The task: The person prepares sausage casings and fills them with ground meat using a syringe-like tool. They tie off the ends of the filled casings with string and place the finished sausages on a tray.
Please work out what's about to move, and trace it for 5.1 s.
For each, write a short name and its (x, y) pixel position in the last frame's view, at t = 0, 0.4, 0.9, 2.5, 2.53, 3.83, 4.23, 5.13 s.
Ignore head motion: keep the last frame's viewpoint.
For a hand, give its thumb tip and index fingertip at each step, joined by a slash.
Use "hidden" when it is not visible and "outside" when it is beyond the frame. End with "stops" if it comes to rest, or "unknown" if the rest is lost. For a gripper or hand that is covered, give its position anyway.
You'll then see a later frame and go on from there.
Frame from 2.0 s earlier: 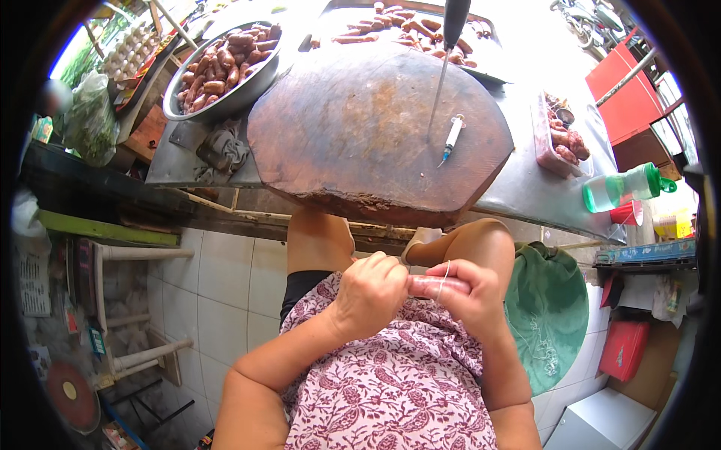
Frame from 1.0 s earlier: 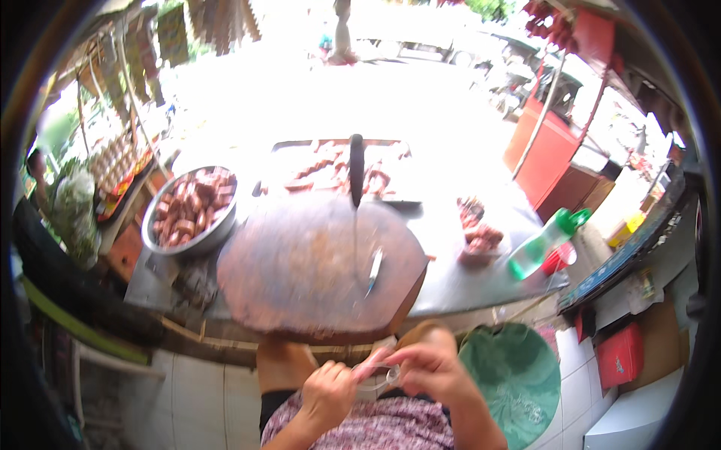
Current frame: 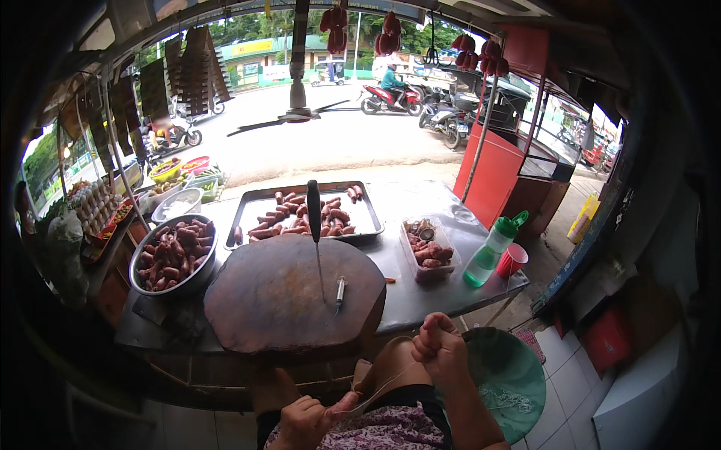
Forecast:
partly filled sausage casing: (344, 404) (331, 398) (362, 404) (349, 373) (346, 365) (295, 307) (289, 283) (289, 283)
thin white string: (381, 390) (388, 378) (417, 397) hidden hidden (333, 282) (379, 338) (301, 349)
left hand: (326, 411)/(318, 419) (318, 402)/(315, 414) (344, 410)/(344, 422) (340, 378)/(339, 380) (340, 372)/(340, 373) (284, 294)/(283, 277) (315, 334)/(314, 314) (252, 338)/(264, 325)
right hand: (449, 310)/(445, 315) (448, 328)/(444, 331) (459, 342)/(454, 337) (357, 382)/(351, 373) (358, 375)/(351, 366) (342, 290)/(339, 278) (316, 328)/(313, 306) (325, 369)/(313, 370)

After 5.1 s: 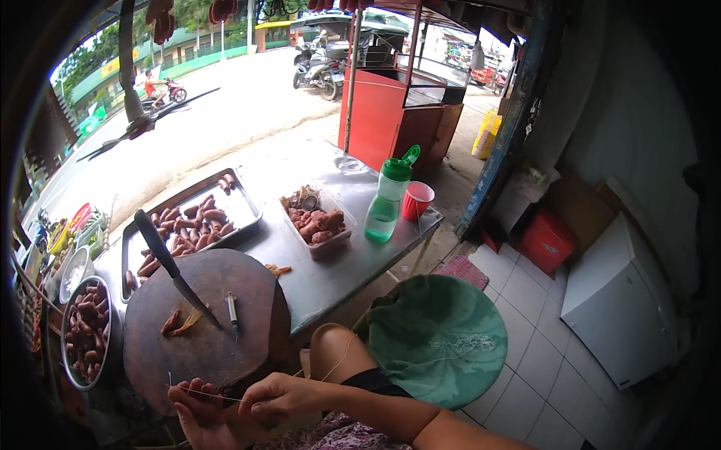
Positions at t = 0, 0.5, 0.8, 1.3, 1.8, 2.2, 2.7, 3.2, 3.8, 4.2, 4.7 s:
thin white string: (220, 396) (242, 340) (232, 312) (250, 303) (236, 299) (237, 342) (266, 391) (252, 368) (231, 385) (266, 362) (262, 360)
left hand: (172, 404)/(178, 383) (225, 376)/(215, 355) (213, 339)/(207, 325) (197, 327)/(191, 312) (154, 299)/(156, 285) (231, 375)/(227, 361) (270, 400)/(284, 405) (228, 387)/(236, 381) (229, 392)/(239, 387) (225, 400)/(234, 396) (234, 401)/(245, 397)
right hand: (250, 410)/(241, 414) (273, 321)/(265, 325) (261, 292)/(254, 297) (255, 289)/(254, 288) (245, 299)/(247, 299) (247, 325)/(244, 323) (267, 382)/(263, 383) (266, 396)/(256, 379) (269, 394)/(256, 384) (264, 400)/(264, 397) (265, 403)/(262, 404)

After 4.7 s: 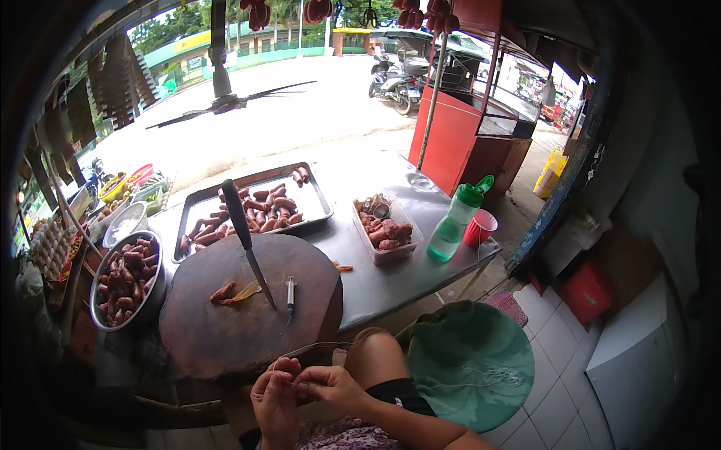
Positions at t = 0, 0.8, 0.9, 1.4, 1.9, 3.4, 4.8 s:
partly filled sausage casing: (231, 298) (231, 298) (231, 298) (231, 298) (231, 298) (282, 376) hidden
thin white string: (310, 345) (374, 368) (376, 367) (376, 374) (301, 378) (298, 348) (380, 376)
left hand: (272, 377)/(284, 375) (317, 394)/(318, 390) (309, 387)/(309, 380) (300, 384)/(297, 378) (302, 382)/(305, 381) (281, 379)/(278, 372) (270, 412)/(281, 409)
right hand: (300, 386)/(295, 387) (306, 384)/(304, 379) (303, 388)/(302, 382) (305, 380)/(303, 381) (311, 384)/(309, 377) (293, 368)/(287, 367) (287, 412)/(289, 406)

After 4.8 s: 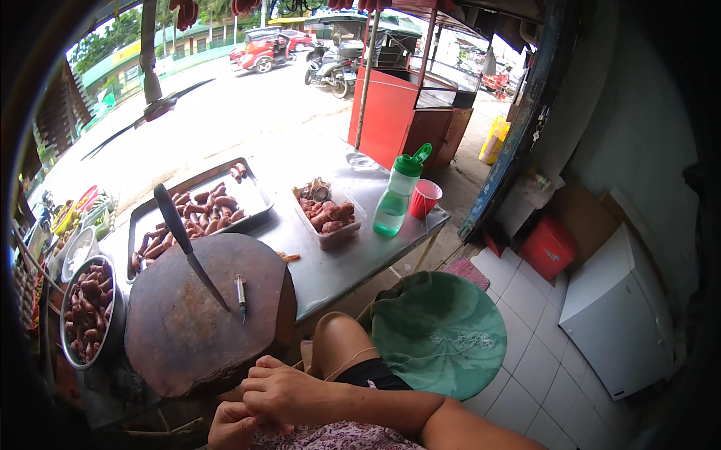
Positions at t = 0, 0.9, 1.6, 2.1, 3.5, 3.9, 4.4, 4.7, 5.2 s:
partly filled sausage casing: hidden (273, 386) (287, 399) hidden (197, 317) stops
thin white string: (344, 362) (288, 355) (292, 375) (282, 369) (274, 371) (275, 369) (285, 365) (283, 370) (279, 376)
left hand: (247, 418)/(257, 413) (260, 391)/(277, 393) (276, 393)/(289, 400) (234, 392)/(243, 398) (277, 385)/(284, 389) (222, 400)/(234, 399) (236, 398)/(250, 397) (252, 401)/(264, 396) (264, 411)/(276, 404)
right hand: (261, 415)/(261, 408) (306, 315)/(296, 321) (288, 290)/(280, 303) (310, 300)/(307, 311) (284, 370)/(281, 368) (284, 340)/(280, 338) (267, 398)/(266, 398) (270, 403)/(264, 400) (275, 411)/(266, 405)

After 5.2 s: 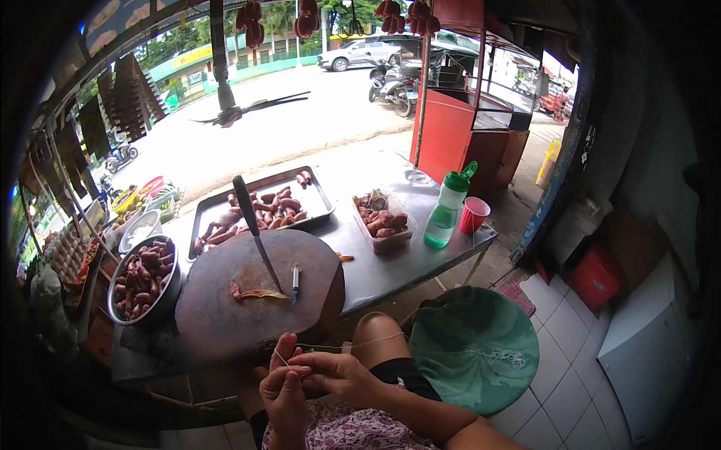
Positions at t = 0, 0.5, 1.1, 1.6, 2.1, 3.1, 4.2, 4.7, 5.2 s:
thin white string: (315, 346) (312, 343) (312, 329) (294, 345) (299, 355) (378, 361) (291, 358) (294, 365) (308, 350)
left hand: (293, 373)/(307, 370) (294, 368)/(306, 365) (269, 358)/(282, 358) (259, 353)/(276, 359) (315, 371)/(317, 369) (315, 370)/(314, 357) (307, 368)/(303, 360) (310, 372)/(307, 368) (318, 356)/(322, 357)
right hand: (303, 377)/(296, 372) (305, 374)/(300, 376) (295, 362)/(292, 360) (304, 357)/(305, 354) (304, 360)/(305, 355) (299, 379)/(304, 372) (313, 360)/(313, 360) (313, 372)/(310, 366) (327, 364)/(322, 352)

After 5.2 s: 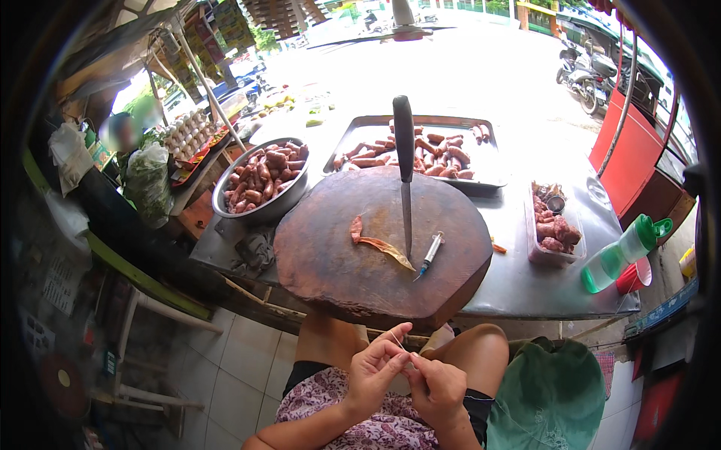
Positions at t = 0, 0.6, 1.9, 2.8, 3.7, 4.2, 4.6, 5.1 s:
partly filled sausage casing: (375, 243) (375, 243) (375, 243) (374, 251) (356, 247) (365, 282) (370, 285) (372, 287)
thin white string: (400, 343) (404, 347) hidden (416, 361) (414, 360) (412, 358) (396, 342) (394, 343)
left hand: (405, 356)/(409, 358) (404, 355)/(411, 360) (387, 344)/(416, 352) (363, 247)/(367, 242) (366, 279)/(367, 278) (378, 329)/(381, 327) (390, 343)/(394, 335) (384, 339)/(386, 336)
right hand: (409, 368)/(412, 357) (413, 364)/(413, 359) (419, 378)/(412, 371) (412, 360)/(416, 362) (406, 362)/(412, 362) (408, 362)/(404, 352) (401, 341)/(400, 334) (398, 343)/(395, 341)

